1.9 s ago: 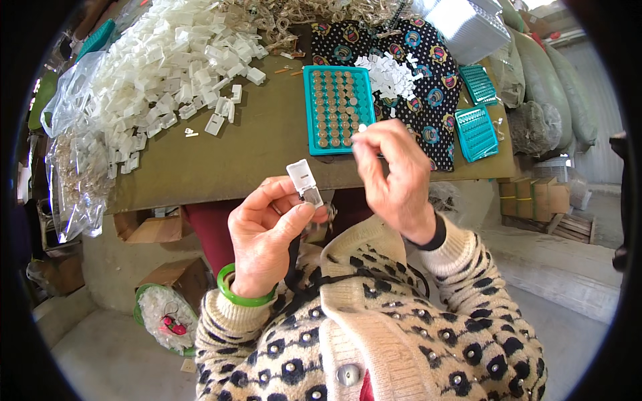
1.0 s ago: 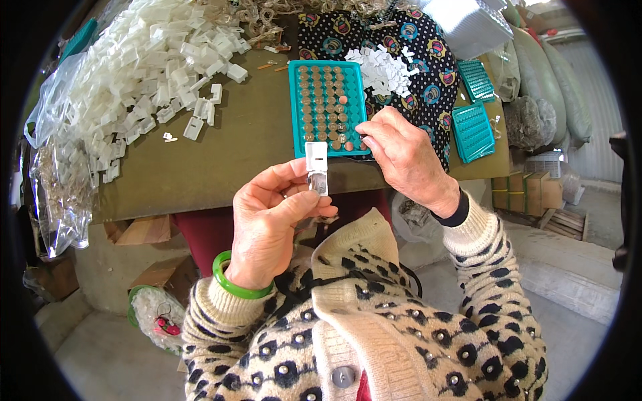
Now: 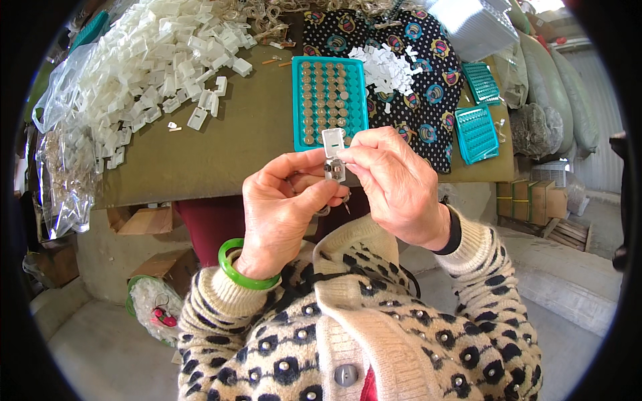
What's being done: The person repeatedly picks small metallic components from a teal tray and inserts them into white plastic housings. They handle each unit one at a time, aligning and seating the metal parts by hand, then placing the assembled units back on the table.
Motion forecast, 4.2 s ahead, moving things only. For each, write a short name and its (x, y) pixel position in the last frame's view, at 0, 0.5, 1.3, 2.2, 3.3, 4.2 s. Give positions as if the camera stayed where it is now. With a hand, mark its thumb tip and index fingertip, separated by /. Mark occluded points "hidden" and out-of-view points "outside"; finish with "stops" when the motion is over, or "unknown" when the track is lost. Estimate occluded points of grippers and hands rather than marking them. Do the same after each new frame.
white hinged plastic housing with wire: (334, 155) (322, 160) (326, 152) (326, 177) (330, 190) (326, 193)
silver button battery: (335, 166) (322, 172) (331, 168) hidden hidden hidden
silver button battery: hidden (360, 142) (337, 158) hidden hidden hidden
left hand: (331, 184)/(325, 156) (323, 176)/(318, 162) (315, 169)/(322, 145) (320, 203)/(323, 180) (312, 197)/(316, 175) (307, 190)/(315, 184)
right hand: (352, 165)/(350, 155) (371, 142)/(368, 131) (349, 161)/(352, 151) (334, 184)/(332, 157) (335, 186)/(336, 183) (321, 197)/(319, 177)

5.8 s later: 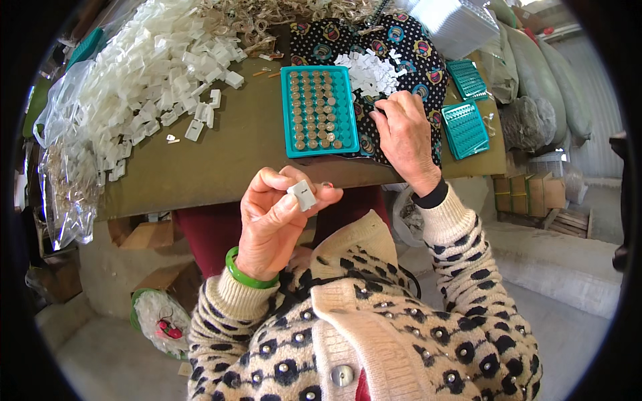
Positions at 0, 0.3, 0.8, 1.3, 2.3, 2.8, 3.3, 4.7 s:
white hinged plastic housing with wire: (302, 195) (307, 199) (314, 203) (315, 202) (312, 201) (237, 198) (210, 183) (229, 150)
small white plastic tab: hidden (363, 133) (319, 204) (317, 201) hidden hidden hidden hidden
left hand: (294, 202)/(290, 186) (301, 209)/(293, 189) (300, 211)/(297, 189) (300, 206)/(299, 186) (302, 200)/(301, 188) (224, 198)/(229, 183) (202, 165)/(210, 154) (247, 138)/(249, 127)
right hand: (376, 116)/(380, 110) (373, 135)/(370, 132) (330, 195)/(330, 187) (327, 198)/(328, 186) (328, 199)/(326, 198) (231, 138)/(227, 131) (205, 106)/(208, 102) (284, 24)/(282, 27)

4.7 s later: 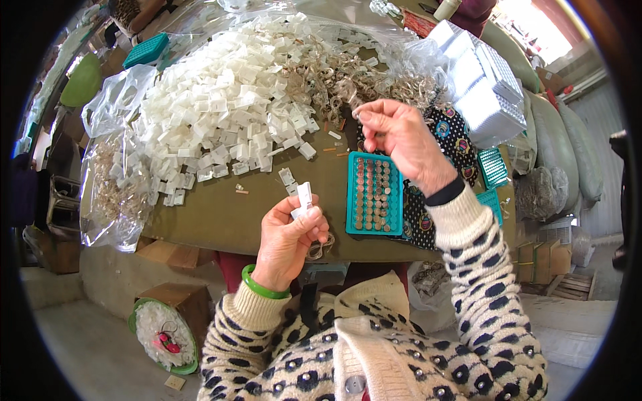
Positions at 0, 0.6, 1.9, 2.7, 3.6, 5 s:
white hinged plastic housing with wire: (297, 215) hidden (298, 262) (300, 262) (297, 257) (321, 266)
white hinged plastic housing: (305, 196) (323, 224) (302, 247) (303, 250) (301, 243) (342, 247)
coiled LED wire bundle: (348, 95) (336, 262) (355, 266) (365, 264) (366, 267) (391, 262)
left hand: (316, 210)/(315, 198) (330, 237)/(338, 223) (331, 255)/(316, 246) (332, 253)/(312, 251) (328, 249)/(312, 245) (342, 270)/(336, 248)
right hand: (362, 114)/(358, 114) (347, 257)/(345, 244) (352, 260)/(353, 259) (349, 259)/(356, 253) (348, 252)/(350, 242) (364, 261)/(365, 257)

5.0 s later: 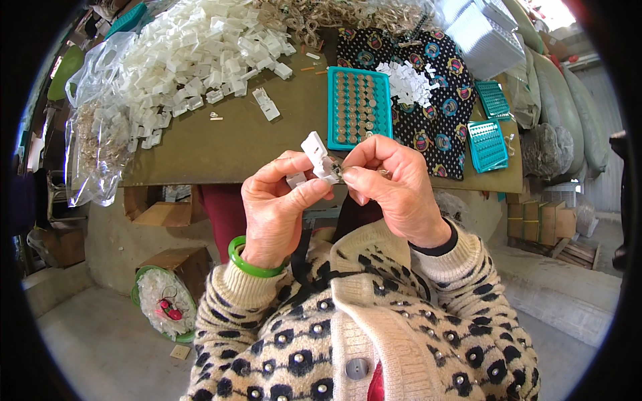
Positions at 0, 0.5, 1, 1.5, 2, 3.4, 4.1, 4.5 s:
white hinged plastic housing with wire: (296, 180) (297, 184) (289, 179) (289, 181) (292, 184) (304, 197) (300, 183) (294, 168)
white hinged plastic housing: (319, 157) (325, 167) (315, 157) (314, 162) (309, 162) (330, 175) (314, 179) (310, 157)
coiled LED wire bundle: (379, 174) (373, 179) (368, 184) (359, 192) hidden hidden (328, 211) (329, 187)
left hand: (321, 186)/(313, 158) (327, 194)/(320, 171) (323, 182)/(316, 166) (319, 175)/(311, 162) (317, 174)/(308, 161) (330, 195)/(329, 173) (318, 188)/(314, 176) (315, 169)/(314, 153)
right hand: (347, 173)/(348, 170) (344, 180)/(343, 180) (341, 175)/(340, 169) (347, 180)/(349, 173) (344, 180)/(346, 174) (336, 182)/(338, 180) (382, 93)/(385, 90) (384, 95)/(383, 92)

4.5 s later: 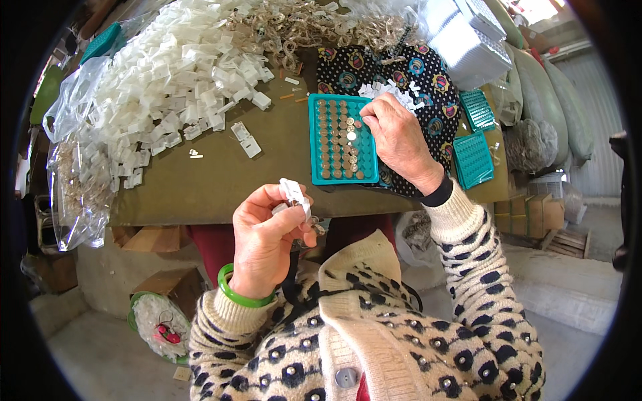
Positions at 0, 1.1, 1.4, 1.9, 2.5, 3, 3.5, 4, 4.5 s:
white hinged plastic housing with wire: (280, 210) (281, 203) (295, 204) (297, 208) (290, 195) (293, 202) (297, 210) (301, 219) (309, 217)
white hinged plastic housing: (295, 197) (308, 175) (320, 177) (323, 181) (319, 172) (320, 176) (326, 188) (334, 195) (337, 202)
coiled LED wire bundle: (316, 227) (307, 226) (310, 225) (315, 223) (321, 221) (320, 231) (321, 239) (329, 242) (334, 244)
silver button battery: hidden (341, 159) (320, 191) (322, 196) (322, 185) (322, 194) (327, 200) (333, 207) (338, 214)
silver button battery: hidden hidden hidden hidden hidden (326, 184) (330, 192) (334, 199) (338, 206)
left hand: (301, 209)/(299, 193) (311, 200)/(305, 174) (321, 205)/(315, 179) (323, 207)/(316, 185) (307, 185)/(310, 169) (307, 192)/(312, 175) (310, 205)/(314, 189) (322, 217)/(324, 198) (323, 216)/(328, 196)
right hand: (367, 119)/(366, 116) (347, 160)/(350, 155) (336, 199)/(330, 185) (338, 197)/(336, 195) (358, 128)/(355, 123) (334, 185)/(338, 179) (334, 199)/(336, 196) (337, 203)/(341, 180) (348, 183)/(341, 175)

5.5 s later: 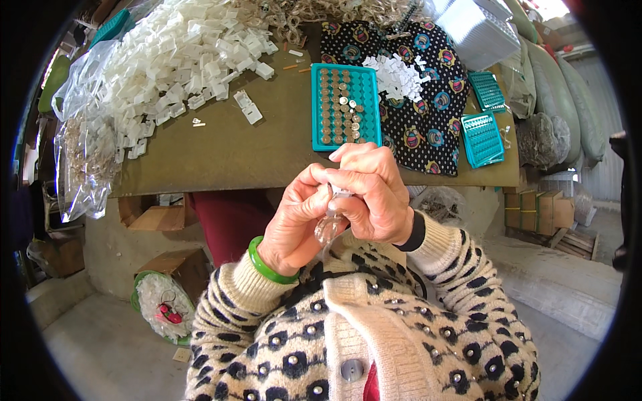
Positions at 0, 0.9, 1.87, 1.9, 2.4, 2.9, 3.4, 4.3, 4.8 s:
white hinged plastic housing: (339, 190) (323, 174) (340, 181) (341, 182) (339, 184) (343, 186) (342, 188) (341, 186) (339, 183)
coiled LED wire bundle: (329, 228) (343, 194) hidden hidden hidden hidden hidden hidden hidden
small white plastic tab: hidden hidden (354, 166) (354, 164) (348, 177) (352, 181) (351, 183) stops
left hand: (317, 204)/(328, 170) (314, 179)/(314, 160) (323, 183)/(334, 162) (322, 184)/(334, 163) (320, 185)/(333, 165) (323, 188)/(337, 167) (323, 186)/(335, 167) stops
right hand: (327, 198)/(328, 176) (387, 112)/(388, 109) (365, 167)/(361, 164) (363, 167)/(361, 165) (356, 180)/(360, 176) (358, 181)/(364, 179) (354, 184)/(361, 182) (355, 178)/(358, 177) (357, 178)/(359, 175)

